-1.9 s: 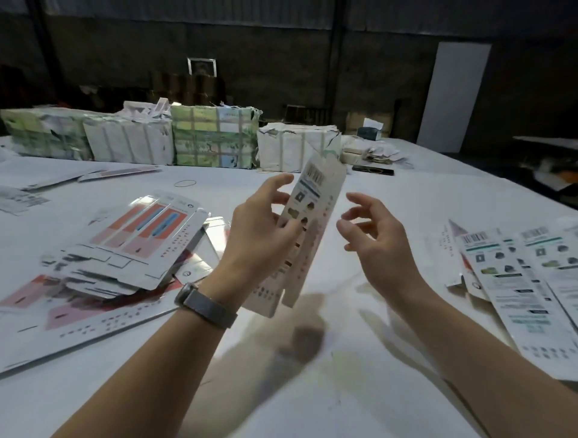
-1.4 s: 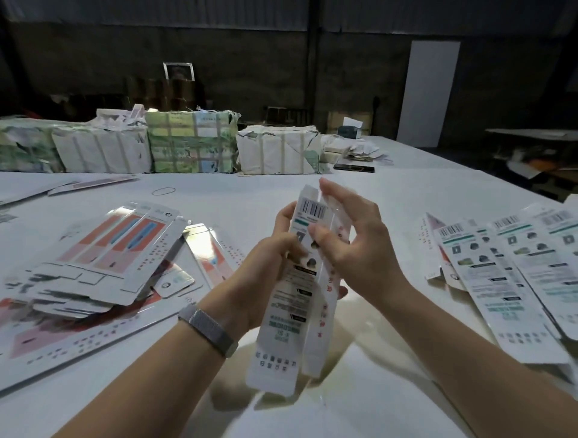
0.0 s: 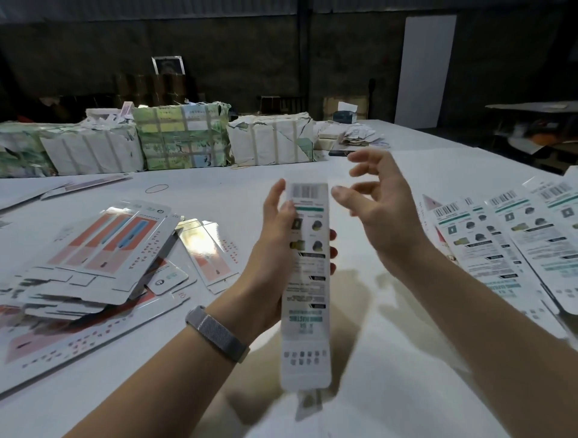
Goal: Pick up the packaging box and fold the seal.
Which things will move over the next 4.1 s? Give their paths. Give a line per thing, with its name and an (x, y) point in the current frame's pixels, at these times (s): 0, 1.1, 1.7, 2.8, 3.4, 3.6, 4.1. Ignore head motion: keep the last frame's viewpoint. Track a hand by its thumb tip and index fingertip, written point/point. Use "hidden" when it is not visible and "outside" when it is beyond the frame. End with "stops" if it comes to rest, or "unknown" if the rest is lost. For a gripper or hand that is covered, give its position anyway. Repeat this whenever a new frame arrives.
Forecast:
white and pink toothbrush box: (307, 284) (311, 298) (318, 307) (314, 310) (306, 305) (312, 312) (335, 270)
left hand: (291, 201)/(293, 175) (297, 207)/(312, 200) (311, 213)/(321, 204) (316, 214)/(318, 188) (310, 210)/(319, 199) (313, 211)/(325, 210) (310, 194)/(295, 158)
right hand: (330, 185)/(347, 160) (330, 212)/(340, 165) (329, 189)/(322, 183) (330, 189)/(311, 200) (333, 187)/(316, 203) (328, 185)/(330, 220) (336, 173)/(311, 173)

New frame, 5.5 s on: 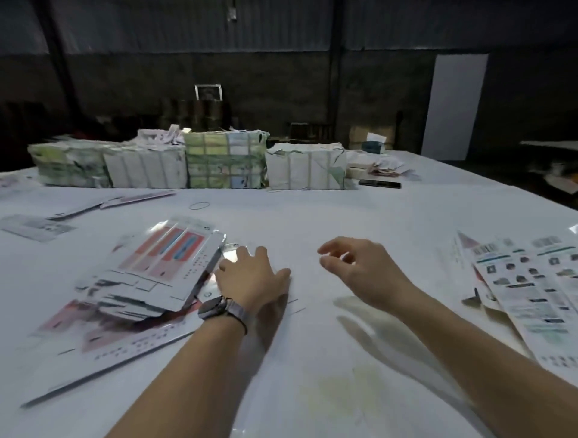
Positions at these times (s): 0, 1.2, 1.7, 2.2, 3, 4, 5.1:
white and pink toothbrush box: (228, 264) (312, 278) (325, 299) (351, 320) (349, 311) (356, 329) (356, 331)
left hand: (285, 270)/(260, 260) (313, 237)/(321, 211) (318, 223)/(358, 240) (355, 235)/(372, 238) (336, 230)/(348, 219) (352, 238)/(364, 231) (354, 237)/(366, 219)
right hand: (322, 259)/(317, 257) (349, 232)/(360, 206) (342, 249)/(350, 201) (358, 221)/(385, 217) (363, 233)/(365, 218) (359, 230)/(354, 233) (380, 216)/(363, 236)

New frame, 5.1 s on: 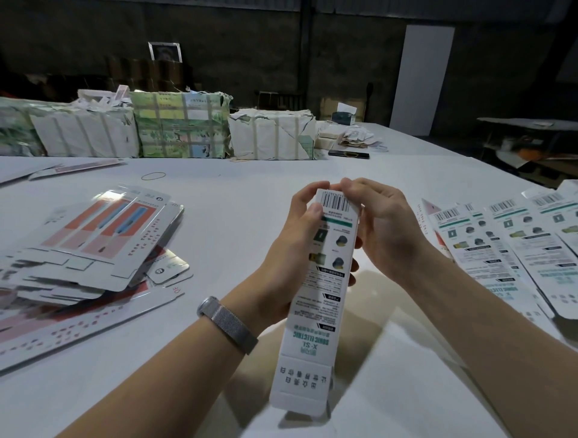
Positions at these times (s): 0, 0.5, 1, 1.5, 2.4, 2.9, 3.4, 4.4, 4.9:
white and pink toothbrush box: (318, 300) (340, 270) (554, 197) outside hidden hidden hidden hidden hidden
white and pink toothbrush box: (126, 235) (126, 235) hidden hidden (130, 227) (272, 253) (285, 253) (293, 237) (299, 269)
left hand: (319, 202)/(332, 182) (313, 189)/(316, 157) (304, 185)/(318, 176) (296, 224)/(311, 213) (187, 236)/(184, 208) (261, 237)/(220, 263) (258, 231)/(254, 218) (261, 177)/(305, 177) (288, 183)/(341, 209)
right hand: (346, 178)/(328, 200) (336, 176)/(310, 175) (519, 143)/(531, 117) (555, 171)/(558, 179) (293, 204)/(268, 220) (302, 203)/(279, 219) (284, 260)/(292, 221) (293, 216)/(313, 173) (308, 198)/(311, 151)

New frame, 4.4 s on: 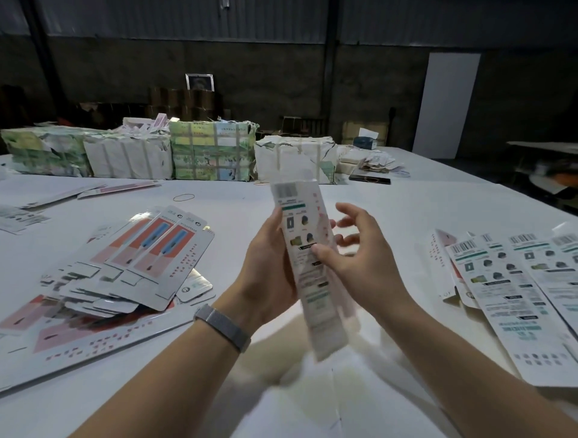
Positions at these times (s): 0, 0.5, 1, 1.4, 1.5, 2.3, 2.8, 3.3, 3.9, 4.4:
white and pink toothbrush box: (312, 269) (317, 302) (323, 312) (333, 309) (330, 309) (333, 324) (339, 333) (337, 336) (328, 333) (340, 314)
left hand: (283, 207)/(325, 207) (309, 214)/(359, 240) (335, 234)/(350, 239) (319, 229)/(325, 202) (315, 231)/(326, 208) (325, 233)/(331, 230) (329, 234)/(342, 226) (335, 238)/(335, 198) (325, 232)/(332, 213) (324, 214)/(328, 196)
right hand: (312, 244)/(333, 204) (327, 228)/(331, 184) (345, 212)/(367, 207) (348, 208)/(351, 197) (347, 207)/(353, 195) (345, 220)/(366, 185) (348, 214)/(348, 202) (344, 221)/(342, 227) (356, 207)/(335, 221) (381, 191)/(337, 195)

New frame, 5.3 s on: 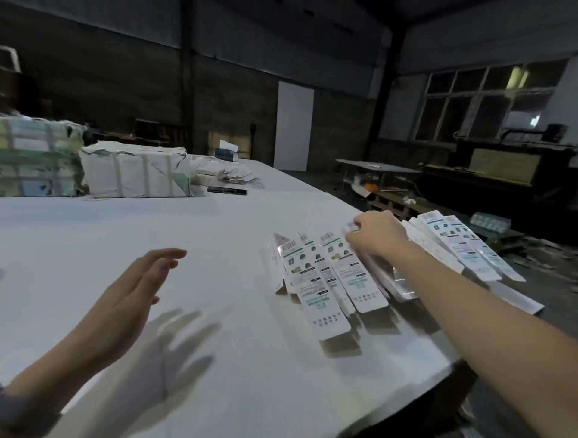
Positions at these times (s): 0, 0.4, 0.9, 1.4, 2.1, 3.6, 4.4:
white and pink toothbrush box: outside outside outside outside (112, 321) (140, 336) (130, 351)
left hand: (155, 258)/(185, 251) (102, 268)/(115, 257) outside (27, 268)/(29, 243) (145, 265)/(172, 258) (125, 250)/(139, 245) (139, 251)/(158, 249)
right hand: (351, 234)/(360, 238) (192, 266)/(185, 267) (129, 285)/(114, 289) (149, 264)/(135, 267) (151, 274)/(158, 213) (168, 243)/(169, 230) (166, 253)/(156, 259)

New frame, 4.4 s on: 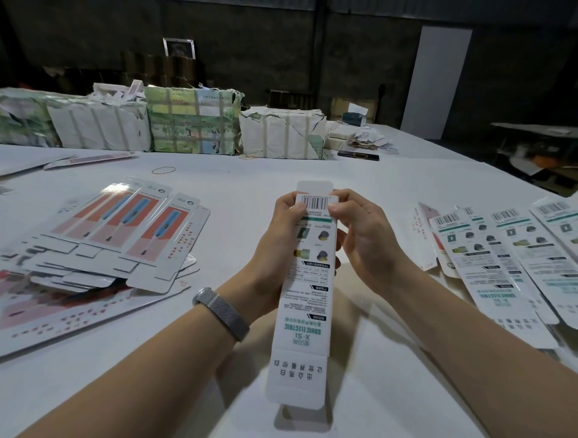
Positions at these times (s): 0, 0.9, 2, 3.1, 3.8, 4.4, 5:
white and pink toothbrush box: (305, 294) (312, 297) (317, 297) (423, 230) outside hidden hidden
white and pink toothbrush box: (165, 240) (165, 240) (165, 240) hidden hidden (151, 215) (251, 206)
left hand: (303, 201)/(318, 202) (323, 216)/(323, 205) (328, 216)/(331, 195) (314, 171)/(323, 151) (296, 203)/(317, 213) (199, 241)/(199, 214) (253, 198)/(262, 157)
right hand: (328, 206)/(319, 211) (333, 197)/(329, 210) (338, 193)/(332, 207) (371, 177)/(381, 149) (560, 179)/(559, 171) (271, 232)/(259, 239) (314, 204)/(311, 189)

